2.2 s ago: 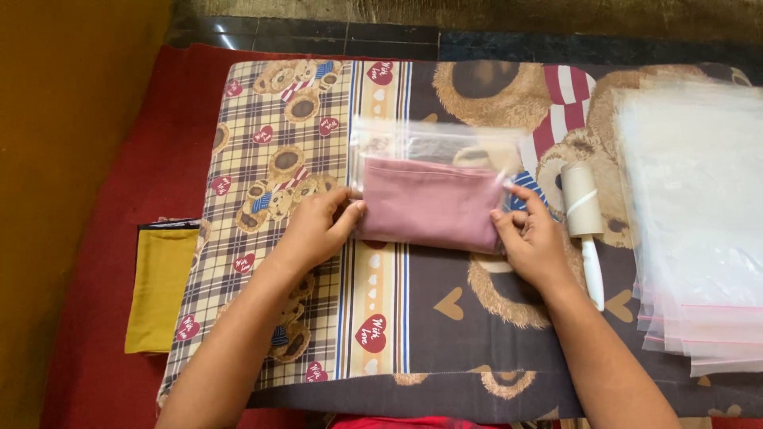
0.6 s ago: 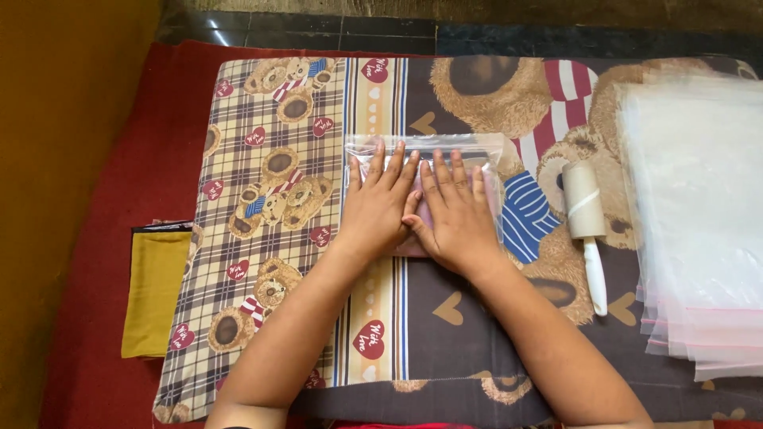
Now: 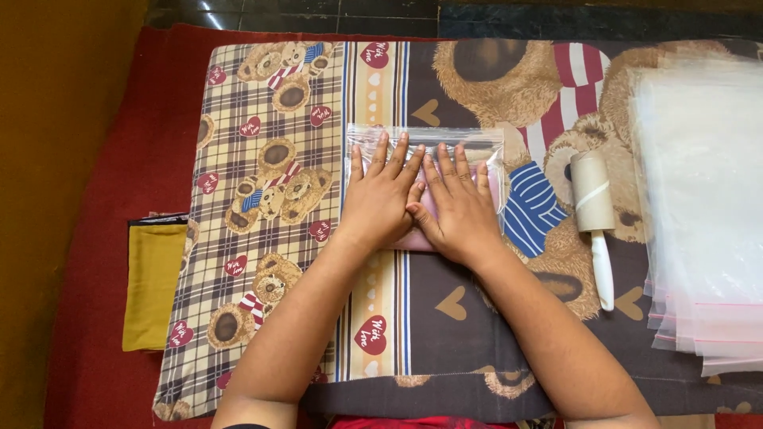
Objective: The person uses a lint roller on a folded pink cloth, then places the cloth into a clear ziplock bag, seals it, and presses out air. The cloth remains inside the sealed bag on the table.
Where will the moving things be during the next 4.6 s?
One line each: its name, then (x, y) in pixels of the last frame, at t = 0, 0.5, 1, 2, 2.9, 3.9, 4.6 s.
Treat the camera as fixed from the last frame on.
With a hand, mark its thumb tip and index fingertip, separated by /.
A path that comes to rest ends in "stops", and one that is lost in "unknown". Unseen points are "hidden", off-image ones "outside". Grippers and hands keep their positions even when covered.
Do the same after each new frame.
left hand: (423, 186)/(422, 150) (422, 187)/(423, 151) (419, 188)/(417, 156) (401, 183)/(398, 155) (426, 212)/(418, 173) (417, 222)/(416, 181) (418, 218)/(417, 175)
right hand: (407, 207)/(425, 158) (408, 205)/(424, 160) (445, 204)/(458, 159) (414, 224)/(411, 182) (425, 226)/(435, 171) (386, 225)/(390, 164) (432, 216)/(445, 158)

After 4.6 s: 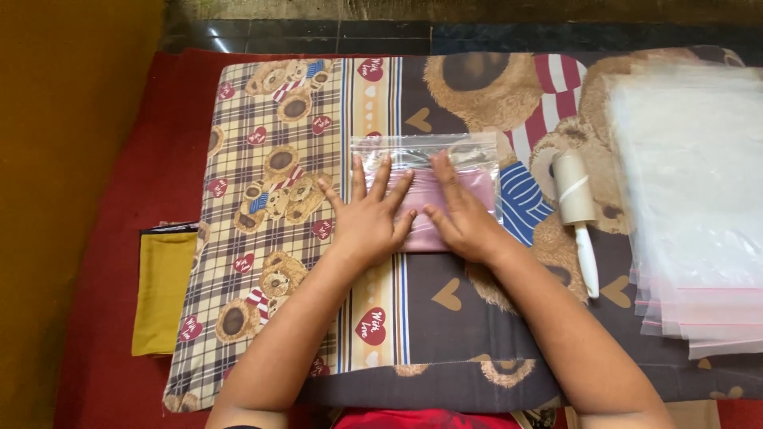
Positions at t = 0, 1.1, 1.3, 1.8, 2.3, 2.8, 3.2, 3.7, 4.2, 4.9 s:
clear ziplock bag with pink cloth: (426, 194) (429, 194) (428, 192) (425, 192) (424, 192) (425, 190) (484, 130) (434, 212) (436, 216) (442, 220)
left hand: (412, 214)/(410, 174) (415, 200)/(422, 168) (392, 198)/(385, 166) (392, 201)/(381, 169) (416, 189)/(407, 157) (414, 191)/(405, 155) (412, 196)/(415, 190) (399, 191)/(397, 148) (411, 185)/(422, 172) (476, 179)/(487, 158)
right hand: (425, 211)/(435, 157) (458, 189)/(467, 143) (461, 189)/(467, 146) (459, 190)/(458, 167) (447, 195)/(457, 160) (471, 198)/(497, 181) (505, 186)/(542, 183) (421, 290)/(422, 281) (405, 280)/(398, 227) (408, 323)/(386, 269)

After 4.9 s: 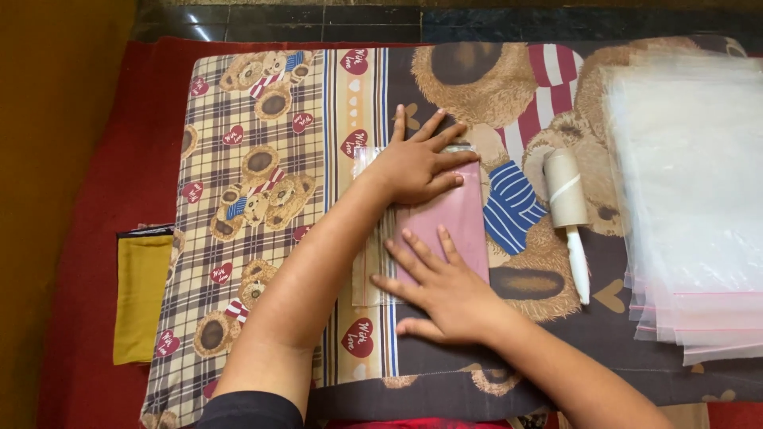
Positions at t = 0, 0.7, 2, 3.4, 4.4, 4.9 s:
clear ziplock bag with pink cloth: (429, 224) (421, 222) (422, 222) (421, 222) (422, 227) (410, 256)
left hand: (465, 180)/(477, 156) (368, 174)/(363, 157) (362, 181)/(350, 120) (362, 147)/(330, 89) (366, 214)/(369, 211) (305, 249)/(314, 245)
right hand: (394, 335)/(370, 277) (375, 238)/(382, 176) (375, 239)/(384, 178) (375, 239)/(385, 178) (379, 236)/(400, 224) (508, 245)/(510, 225)

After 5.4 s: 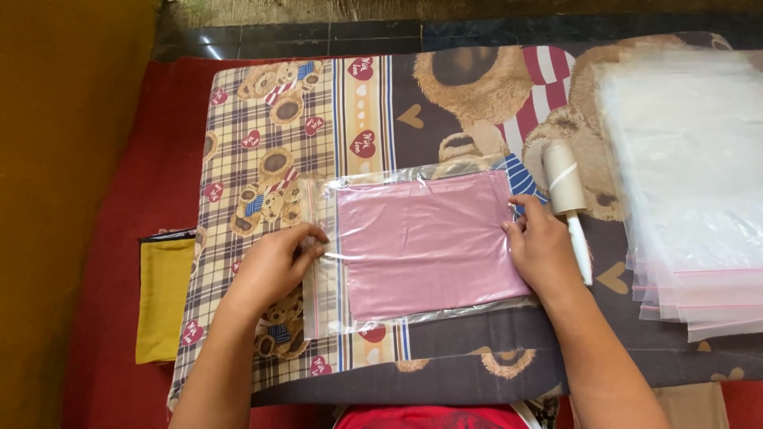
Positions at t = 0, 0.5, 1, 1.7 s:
clear ziplock bag with pink cloth: (420, 248) (452, 285) (677, 382) outside
left hand: (320, 252)/(327, 241) (343, 294)/(355, 291) (590, 406)/(595, 392) outside
right hand: (507, 225)/(511, 202) (567, 258)/(571, 236) outside outside

